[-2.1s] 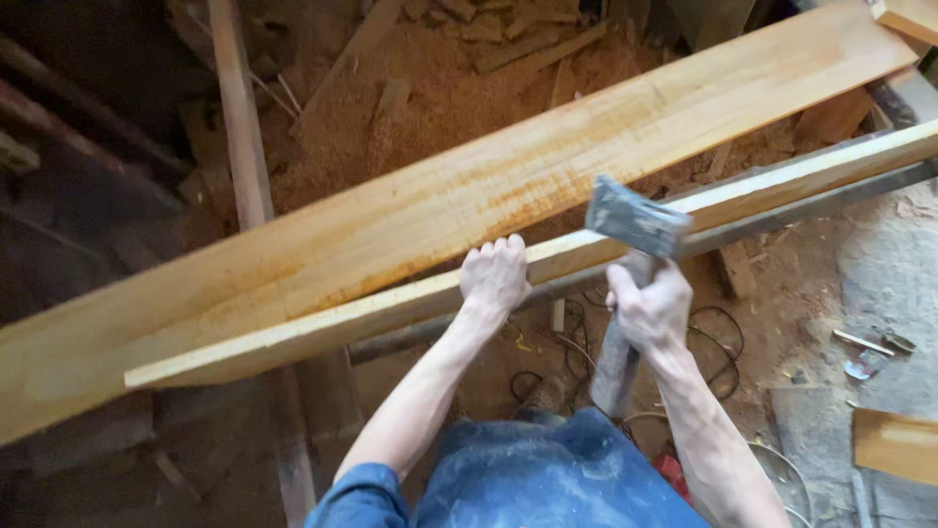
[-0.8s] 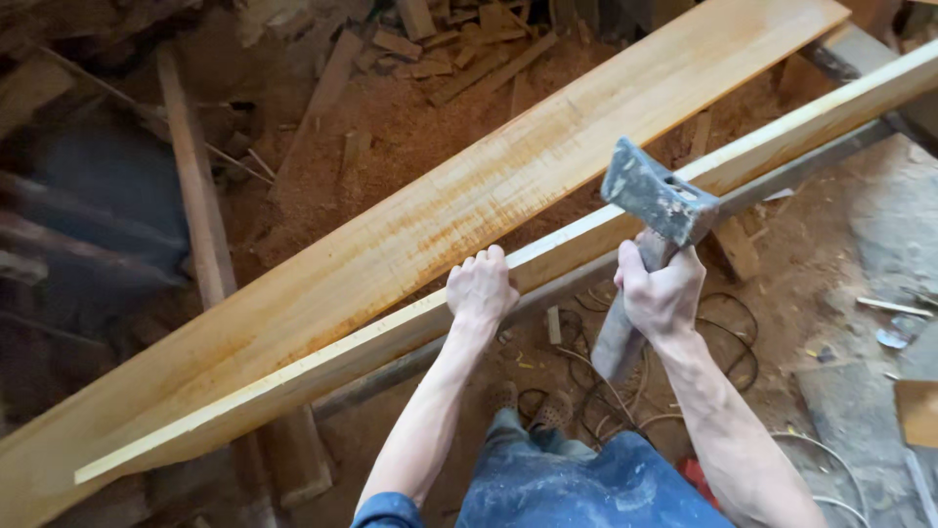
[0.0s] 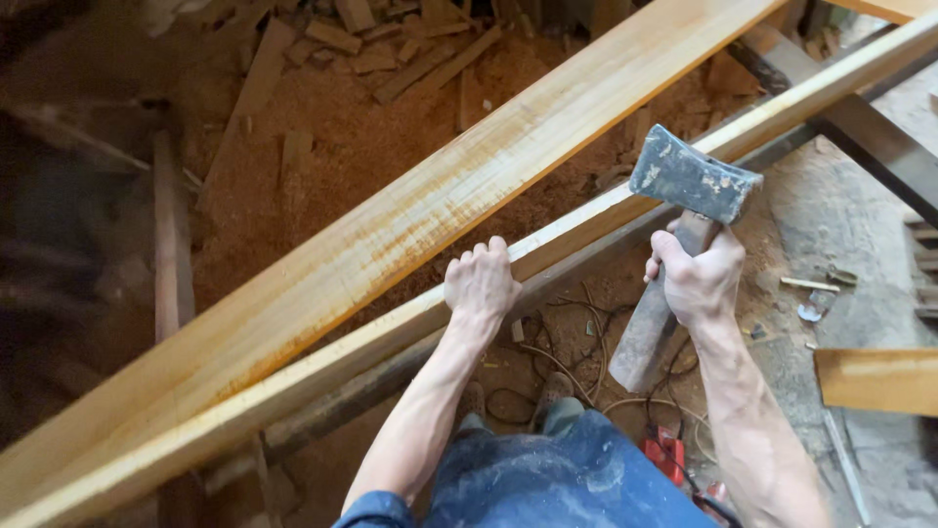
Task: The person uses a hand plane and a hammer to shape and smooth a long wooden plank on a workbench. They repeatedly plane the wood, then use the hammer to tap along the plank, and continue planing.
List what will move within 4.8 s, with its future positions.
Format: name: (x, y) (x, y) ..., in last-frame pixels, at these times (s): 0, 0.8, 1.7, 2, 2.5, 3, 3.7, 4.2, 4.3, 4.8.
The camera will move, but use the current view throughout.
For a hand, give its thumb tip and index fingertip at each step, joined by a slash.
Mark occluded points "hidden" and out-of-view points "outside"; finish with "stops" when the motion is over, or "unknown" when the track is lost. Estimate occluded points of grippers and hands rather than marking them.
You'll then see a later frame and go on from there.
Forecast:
hatchet-style hammer with wooden handle: (686, 232) (657, 207) (682, 208) (690, 204) (691, 194) (729, 179) (716, 189) (795, 147) (783, 145) (814, 138)
long pale wooden plank: (542, 252) (536, 235) (567, 228) (573, 230) (594, 204) (585, 212) (577, 216) (606, 206) stops
left hand: (501, 274)/(493, 257) (529, 247)/(510, 229) (490, 257)/(489, 248) (511, 256)/(502, 246) (553, 216)/(550, 211) (558, 214)/(556, 209) (584, 206)/(579, 201) (616, 186)/(615, 180) (622, 189)/(614, 180) (628, 190)/(619, 180)
right hand: (659, 229)/(669, 229) (633, 210)/(643, 206) (652, 212)/(656, 223) (667, 205)/(671, 212) (686, 194)/(688, 197) (696, 185)/(698, 192) (705, 187)/(710, 190) (762, 151)/(762, 158) (768, 149)/(770, 157) (792, 142)/(790, 150)

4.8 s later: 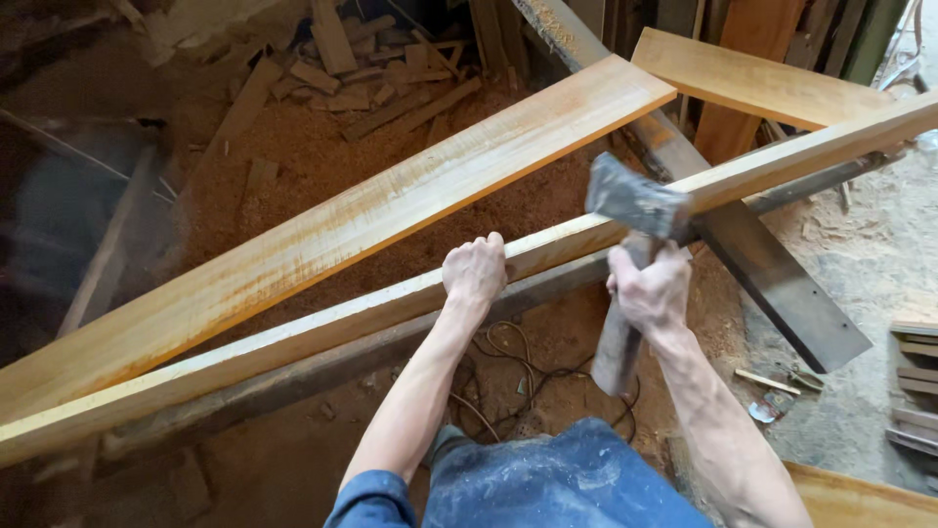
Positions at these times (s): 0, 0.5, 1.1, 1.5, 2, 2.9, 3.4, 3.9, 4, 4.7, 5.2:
hatchet-style hammer with wooden handle: (635, 246) (640, 249) (638, 244) (640, 242) (753, 215) (812, 179) (839, 164) (928, 136) outside outside outside
long pale wooden plank: (476, 274) (475, 274) (450, 281) (460, 271) (509, 267) (549, 247) (565, 229) (598, 223) (604, 223) (653, 211) (663, 210)
left hand: (499, 264)/(489, 253) (502, 253)/(501, 247) (505, 250)/(503, 244) (535, 244)/(532, 236) (599, 228)/(596, 219) (661, 209)/(662, 196) (689, 185)/(690, 174) (730, 168)/(730, 164) (738, 165)/(738, 160) (769, 165)/(765, 158) (789, 153)/(788, 149)
right hand: (615, 247)/(617, 254) (633, 247)/(642, 246) (619, 242)/(623, 251) (629, 242)/(635, 247) (712, 217)/(719, 219) (795, 182)/(796, 186) (832, 163)/(834, 165) (902, 140)/(902, 143) (918, 131)/(916, 137) outside outside

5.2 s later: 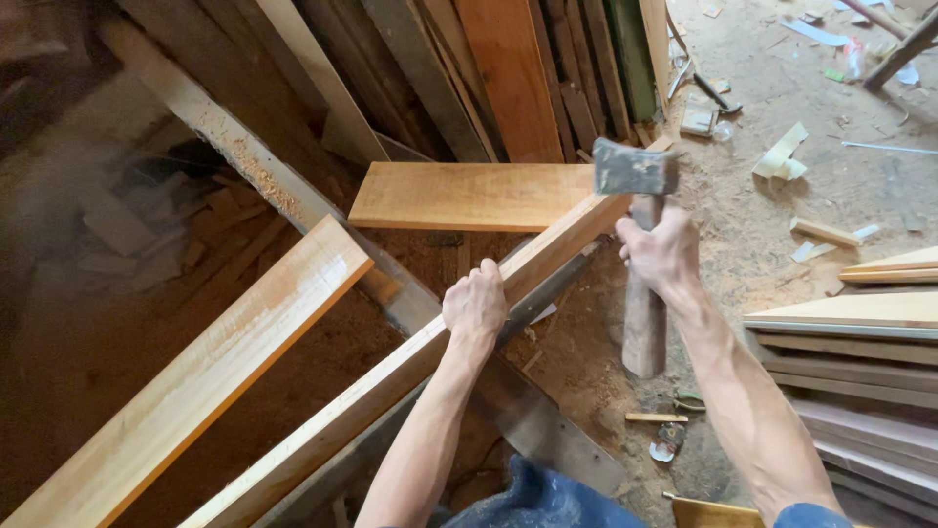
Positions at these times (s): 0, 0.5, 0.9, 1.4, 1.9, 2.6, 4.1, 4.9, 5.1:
hatchet-style hammer with wooden handle: (640, 223) (658, 187) (680, 151) (650, 200) (580, 256) (479, 323) (288, 482) outside (259, 523)
long pale wooden plank: (381, 392) (384, 367) (381, 357) (370, 378) (341, 411) (276, 451) outside outside outside
left hand: (489, 281)/(487, 278) (481, 272)/(479, 270) (472, 270)/(468, 264) (480, 264)/(478, 259) (477, 276)/(476, 274) (368, 358)/(368, 356) (203, 513)/(184, 513) outside outside
right hand: (625, 218)/(634, 216) (652, 184)/(659, 184) (666, 146)/(672, 148) (625, 198)/(632, 199) (559, 268)/(568, 264) (455, 341)/(465, 333) (264, 504)/(278, 493) outside/(245, 525) outside

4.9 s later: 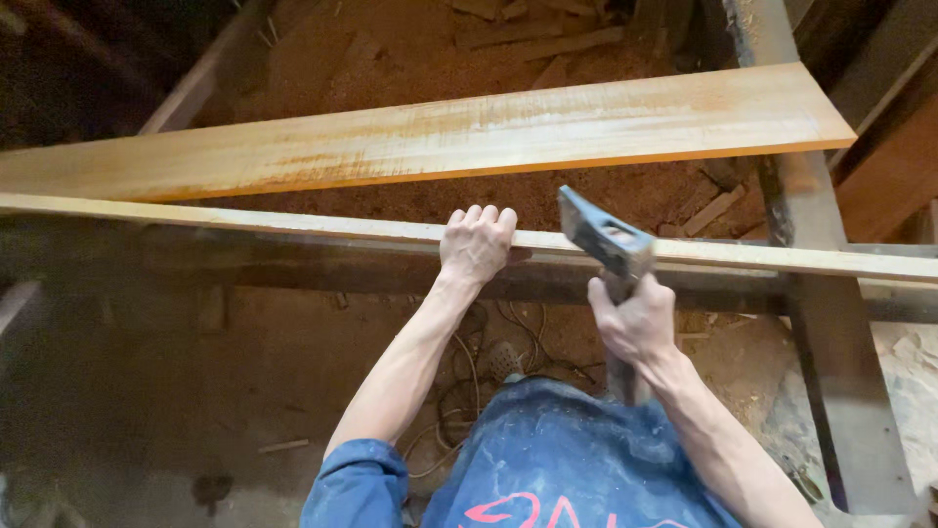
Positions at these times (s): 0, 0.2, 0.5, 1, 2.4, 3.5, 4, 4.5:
hatchet-style hammer with wooden handle: (616, 279) (620, 283) (658, 287) (670, 310) (612, 393) hidden hidden hidden
long pale wooden plank: (476, 242) (481, 247) (493, 251) (497, 261) (528, 271) (528, 276) (529, 273) (487, 307)
left hand: (500, 227)/(499, 232) (505, 230)/(506, 232) (521, 227)/(519, 224) (561, 271)/(521, 239) (548, 227)/(512, 216) (543, 251)/(527, 228) (558, 223)/(511, 218) (557, 297)/(491, 290)
right hand: (599, 282)/(613, 275) (599, 286)/(608, 290) (628, 293)/(635, 306) (641, 312)/(650, 321) (583, 401)/(596, 366) (570, 334)/(562, 336) (599, 308)/(584, 302) (605, 321)/(588, 321)

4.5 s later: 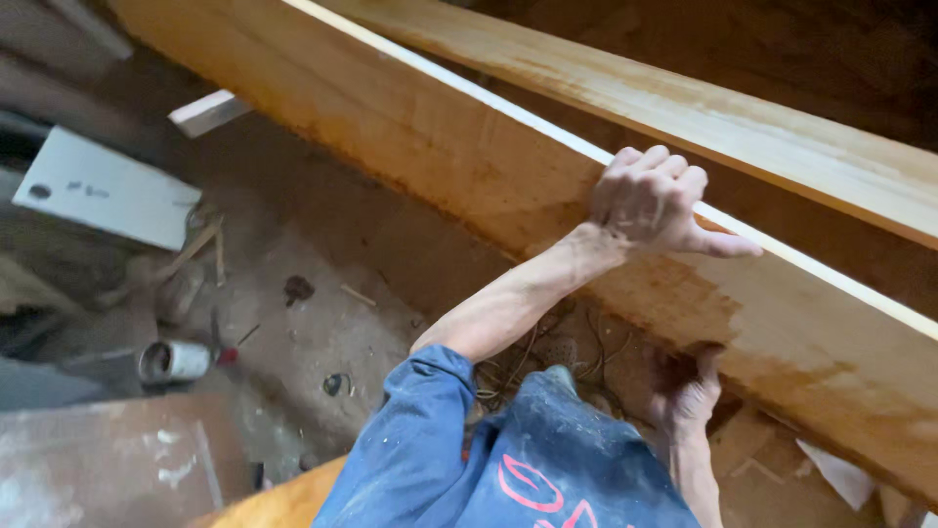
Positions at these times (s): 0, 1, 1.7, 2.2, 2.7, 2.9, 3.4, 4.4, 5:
long pale wooden plank: (623, 242) (231, 336) (120, 392) (27, 424) hidden hidden hidden hidden hidden
long wooden plank with orange streaks: (674, 114) (674, 114) (674, 114) (674, 114) (674, 114) (674, 114) (674, 114) (674, 114) outside
long narrow reddish wooden beam: (210, 111) (210, 111) (210, 111) (210, 111) (210, 111) (210, 111) (296, 32) (296, 13) (282, 31)
left hand: (750, 257)/(671, 206) (210, 338)/(176, 336) (153, 433)/(155, 460) (126, 438)/(109, 462) (240, 302)/(239, 300) (251, 212)/(249, 208) (210, 167)/(195, 138) (222, 163)/(230, 141) (216, 178)/(227, 156)
right hand: (719, 350)/(698, 337) (281, 317)/(270, 285) (177, 405)/(176, 386) (119, 392)/(121, 382) (270, 253)/(278, 255) (321, 196)/(322, 199) (319, 142)/(328, 153) (217, 130)/(245, 136) (224, 144)/(250, 150)

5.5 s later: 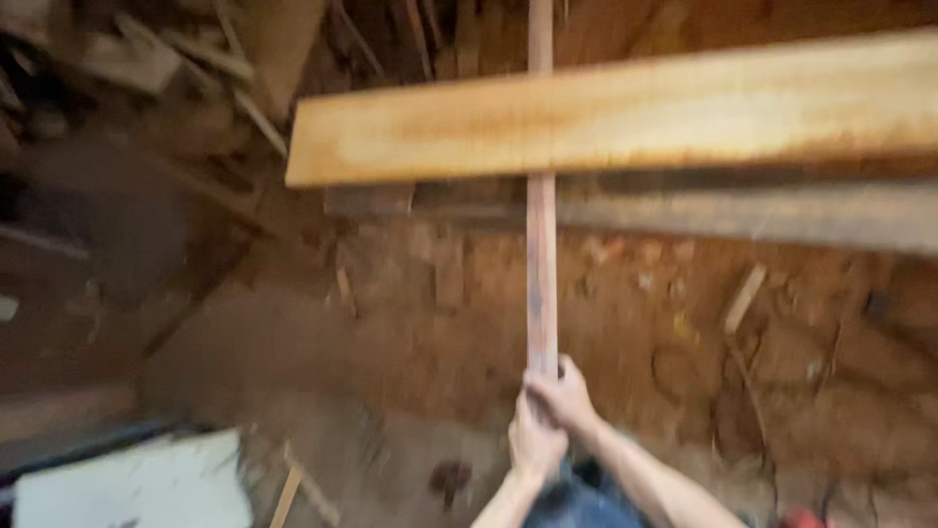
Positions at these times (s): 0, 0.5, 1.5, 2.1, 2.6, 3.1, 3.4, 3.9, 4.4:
long wooden plank with orange streaks: (689, 109) (721, 83) (797, 108) (859, 103) (846, 131) (918, 134) outside outside (826, 241)
long narrow reddish wooden beam: (541, 183) (521, 174) (640, 49) stops
left hand: (562, 416)/(530, 379) (557, 400)/(520, 363) (667, 319)/(651, 292) (752, 161)/(745, 142) (735, 129)/(702, 116) (808, 153)/(770, 125) (833, 259)/(837, 202) (834, 234)/(803, 205) (734, 203)/(701, 201)
right hand: (528, 376)/(540, 363) (522, 370)/(531, 352) (669, 302)/(664, 305) (783, 195)/(770, 202) (802, 195)/(791, 196) (847, 224)/(838, 231) outside/(934, 229) outside (854, 324)/(849, 330)

